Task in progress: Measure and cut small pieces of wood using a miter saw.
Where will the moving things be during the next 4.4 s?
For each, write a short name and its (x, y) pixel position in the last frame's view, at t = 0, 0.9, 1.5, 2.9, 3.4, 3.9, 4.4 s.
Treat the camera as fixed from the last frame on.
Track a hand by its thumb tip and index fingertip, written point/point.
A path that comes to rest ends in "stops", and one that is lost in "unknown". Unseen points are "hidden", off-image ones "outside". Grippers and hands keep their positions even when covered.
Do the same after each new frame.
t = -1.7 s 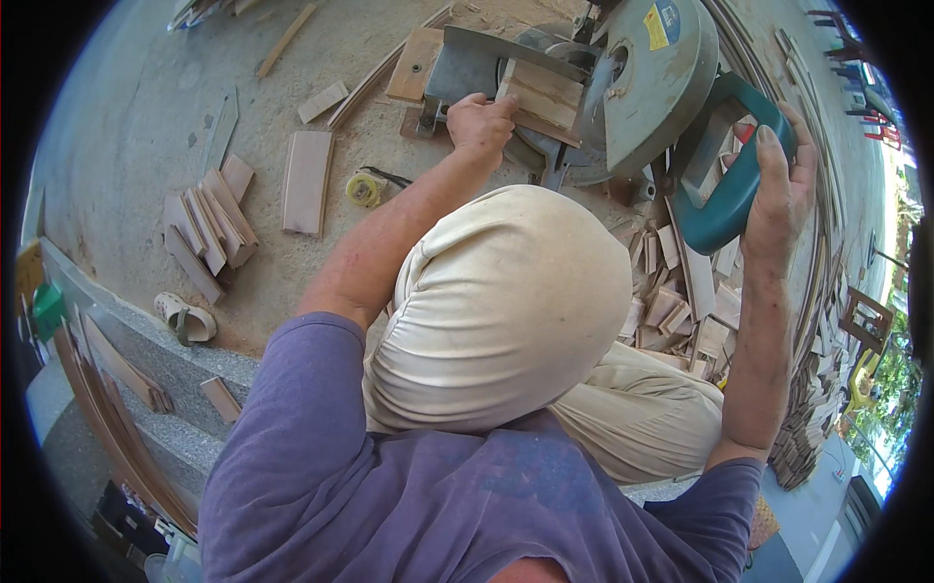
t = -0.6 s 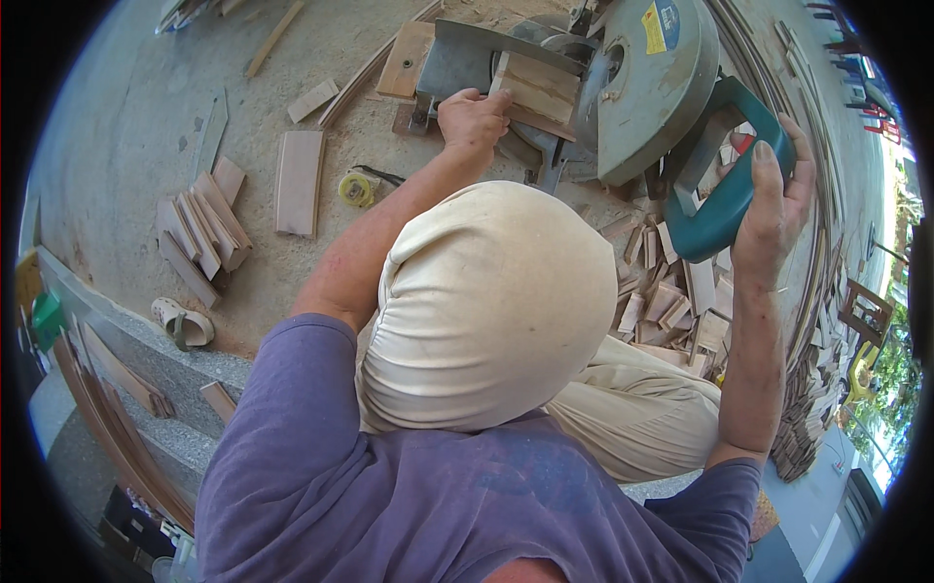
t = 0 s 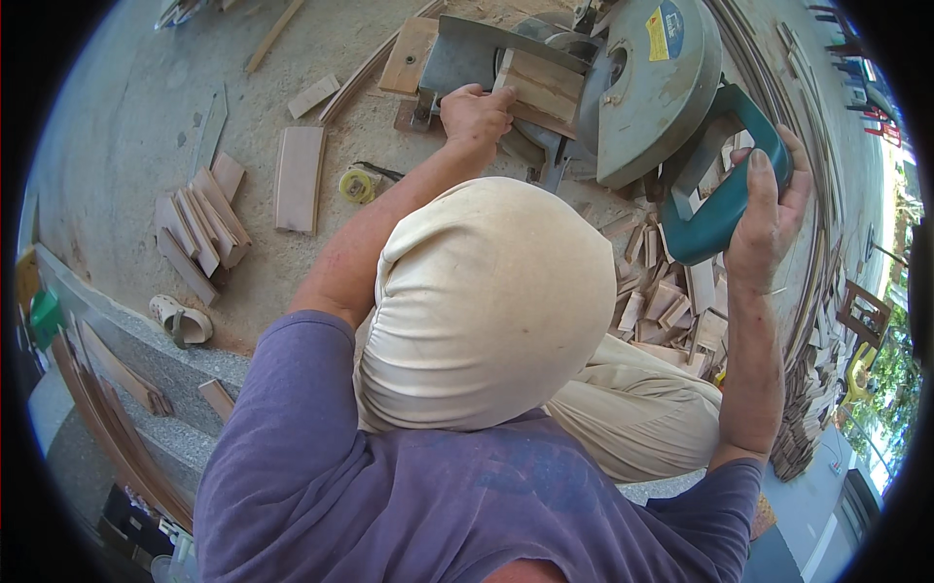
miter saw with green handle: (665, 99) (661, 108) (642, 96) (689, 16) (694, 13) (696, 16) (703, 21)
short wood block with dark grain stripe: (541, 86) (541, 85) (546, 89) (218, 445) (221, 377) (495, 250) (495, 250)
short brown wood piece: (543, 121) (541, 120) (539, 119) (233, 409) (234, 428) stops
left hand: (518, 91)/(498, 92) (516, 92)/(489, 89) (522, 92)/(505, 97) (253, 425)/(235, 416) (277, 348)/(257, 342) (206, 274)/(201, 283) (183, 276)/(175, 278)
right hand: (761, 156)/(774, 128) (748, 166)/(766, 139) (718, 185)/(746, 155) (804, 19)/(789, 21) (815, 26)/(798, 22) (821, 33)/(804, 27) (826, 39)/(808, 35)

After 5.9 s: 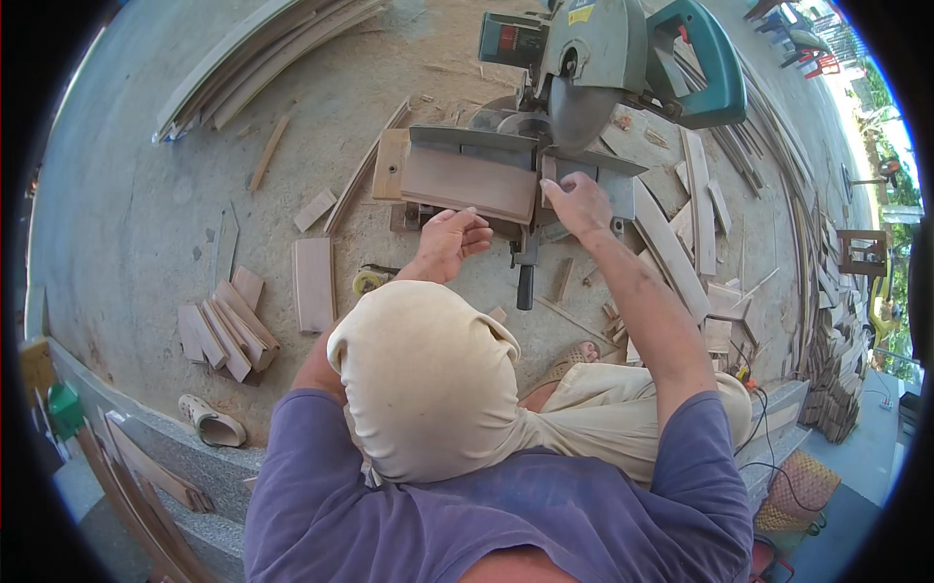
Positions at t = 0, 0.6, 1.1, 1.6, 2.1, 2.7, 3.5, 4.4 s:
short wood block with dark grain stripe: (496, 315) (496, 315) (496, 315) (496, 315) (364, 367) (367, 278) (500, 181) (498, 168)
reddish-brown wood plank: (468, 184) (473, 177) (520, 179) (526, 171) (533, 166) (519, 176) (545, 177) (545, 178)
left hand: (472, 207)/(472, 212) (431, 209)/(414, 192) (473, 206)/(461, 196) (365, 337)/(353, 335) (385, 378)/(362, 368) (370, 268)/(378, 252) (477, 212)/(465, 202) (475, 194)/(463, 190)
right hand: (547, 184)/(569, 187) (592, 206)/(598, 201) (563, 210)/(583, 191) (570, 204)/(591, 184) (578, 203)/(598, 184) (546, 226)/(551, 215) (515, 213)/(540, 185) (517, 199)/(523, 180)

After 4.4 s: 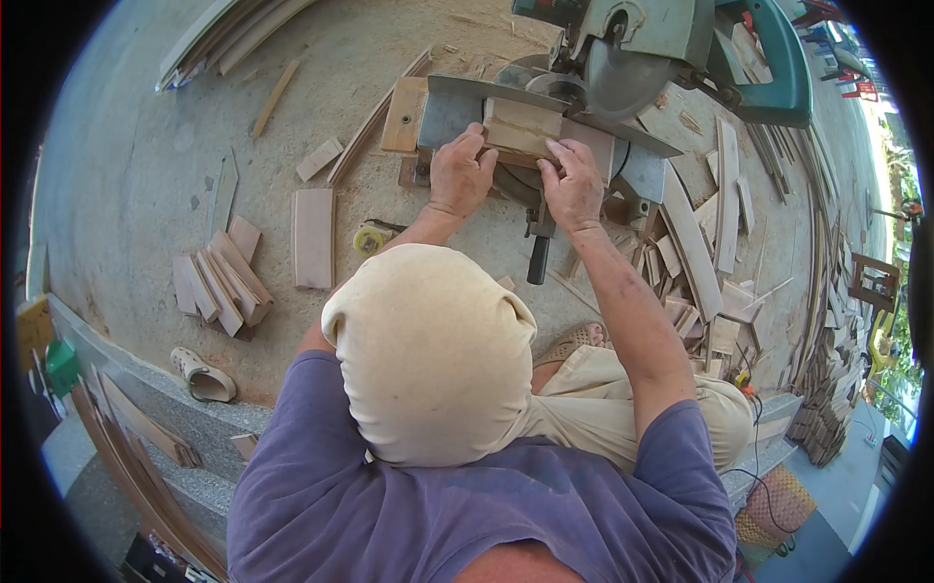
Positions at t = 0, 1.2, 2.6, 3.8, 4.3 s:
miter saw with green handle: (649, 47) (649, 47) (637, 126) (633, 130) (629, 139)
reddish-brown wood plank: (572, 146) (558, 149) (535, 160) stops
left hand: (495, 154)/(482, 148) (496, 138)/(466, 134) (502, 139)/(493, 143) stops
right hand: (540, 164)/(548, 144) (700, 135)/(698, 139) (750, 150)/(741, 121) (742, 159)/(737, 132) (737, 169)/(735, 140)

